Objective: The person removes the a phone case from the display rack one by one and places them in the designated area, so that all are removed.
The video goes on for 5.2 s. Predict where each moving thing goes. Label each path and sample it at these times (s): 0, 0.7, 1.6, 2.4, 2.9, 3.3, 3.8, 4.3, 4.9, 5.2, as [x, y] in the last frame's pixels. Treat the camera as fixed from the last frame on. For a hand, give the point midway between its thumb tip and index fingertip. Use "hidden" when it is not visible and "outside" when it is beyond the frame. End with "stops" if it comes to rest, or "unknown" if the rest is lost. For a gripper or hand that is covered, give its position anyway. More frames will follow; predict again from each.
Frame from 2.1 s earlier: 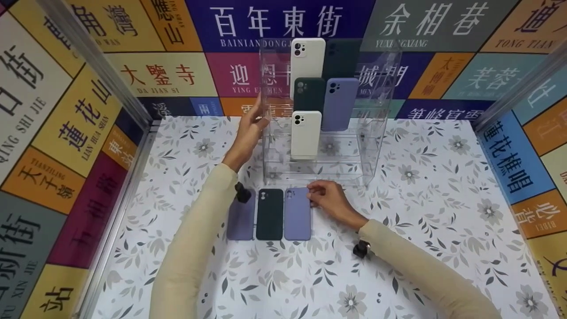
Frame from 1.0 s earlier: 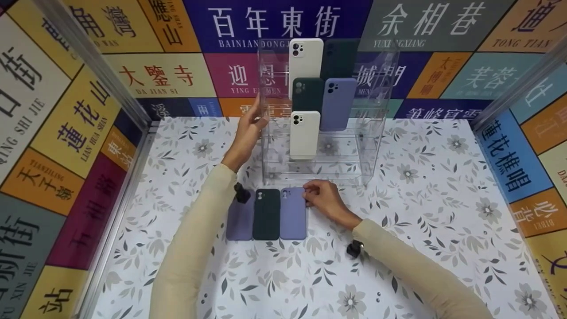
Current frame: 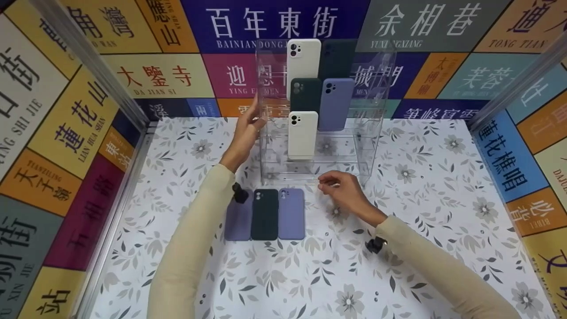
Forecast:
white phone case: [302, 134] [302, 134] [302, 134] [302, 134] [302, 134] [302, 134] [302, 136] [311, 133] [315, 146] [318, 153]
right hand: [324, 179] [335, 161] [341, 139] [334, 125] [327, 118] [321, 114] [320, 117] [333, 116] [336, 128] [338, 136]

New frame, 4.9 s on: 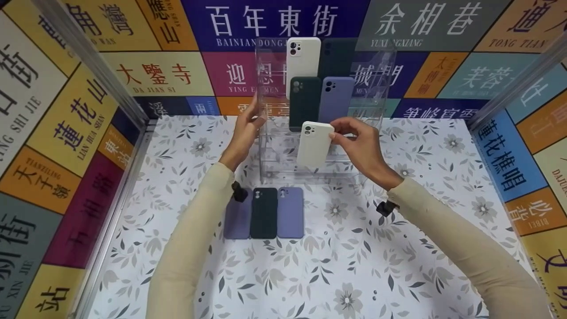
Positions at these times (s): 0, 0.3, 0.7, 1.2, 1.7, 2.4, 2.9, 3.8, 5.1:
white phone case: [315, 144] [317, 152] [321, 161] [324, 173] [325, 182] [324, 194] [321, 204] [319, 212] [316, 213]
right hand: [335, 127] [337, 135] [340, 144] [343, 154] [344, 162] [341, 171] [338, 178] [333, 186] [330, 186]

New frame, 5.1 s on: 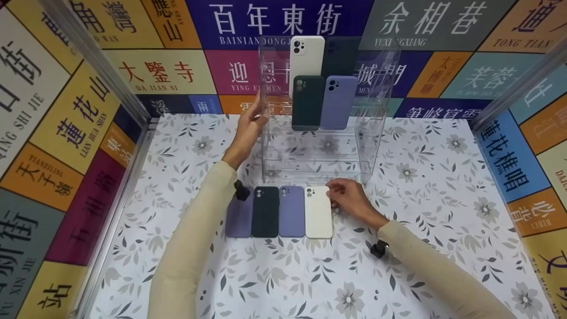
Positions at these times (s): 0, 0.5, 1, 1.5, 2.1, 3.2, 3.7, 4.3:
right hand: [332, 185] [331, 185] [332, 185] [338, 179] [349, 165] [370, 126] [367, 108] [363, 82]

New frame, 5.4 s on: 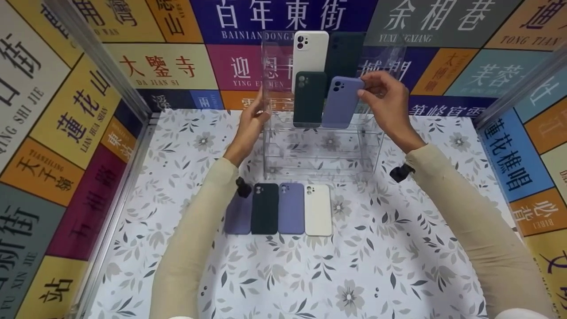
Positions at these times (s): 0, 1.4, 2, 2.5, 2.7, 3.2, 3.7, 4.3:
lavender phone case: [342, 103] [348, 121] [350, 137] [354, 146] [356, 151] [362, 159] [364, 171] [358, 186]
right hand: [364, 82] [372, 102] [373, 117] [378, 126] [378, 130] [385, 140] [386, 152] [378, 166]

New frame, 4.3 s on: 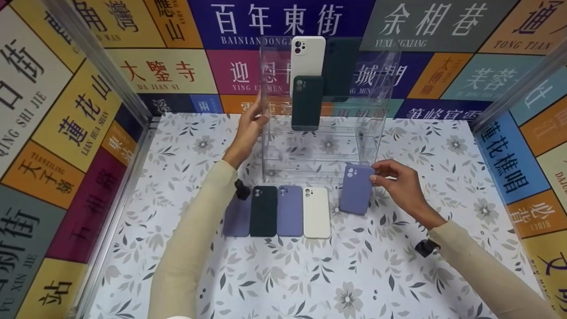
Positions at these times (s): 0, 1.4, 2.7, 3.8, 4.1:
lavender phone case: [356, 189] [349, 206] [343, 213] stops
right hand: [376, 169] [366, 181] [356, 187] [356, 185] [359, 181]

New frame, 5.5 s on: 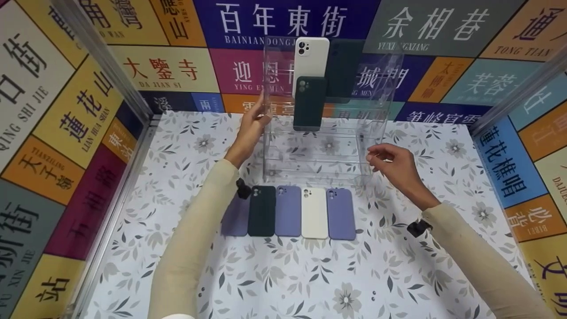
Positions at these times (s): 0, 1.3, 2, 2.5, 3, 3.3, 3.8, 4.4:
right hand: [373, 150] [355, 128] [344, 111] [340, 98] [335, 87] [333, 84] [329, 82] [332, 87]

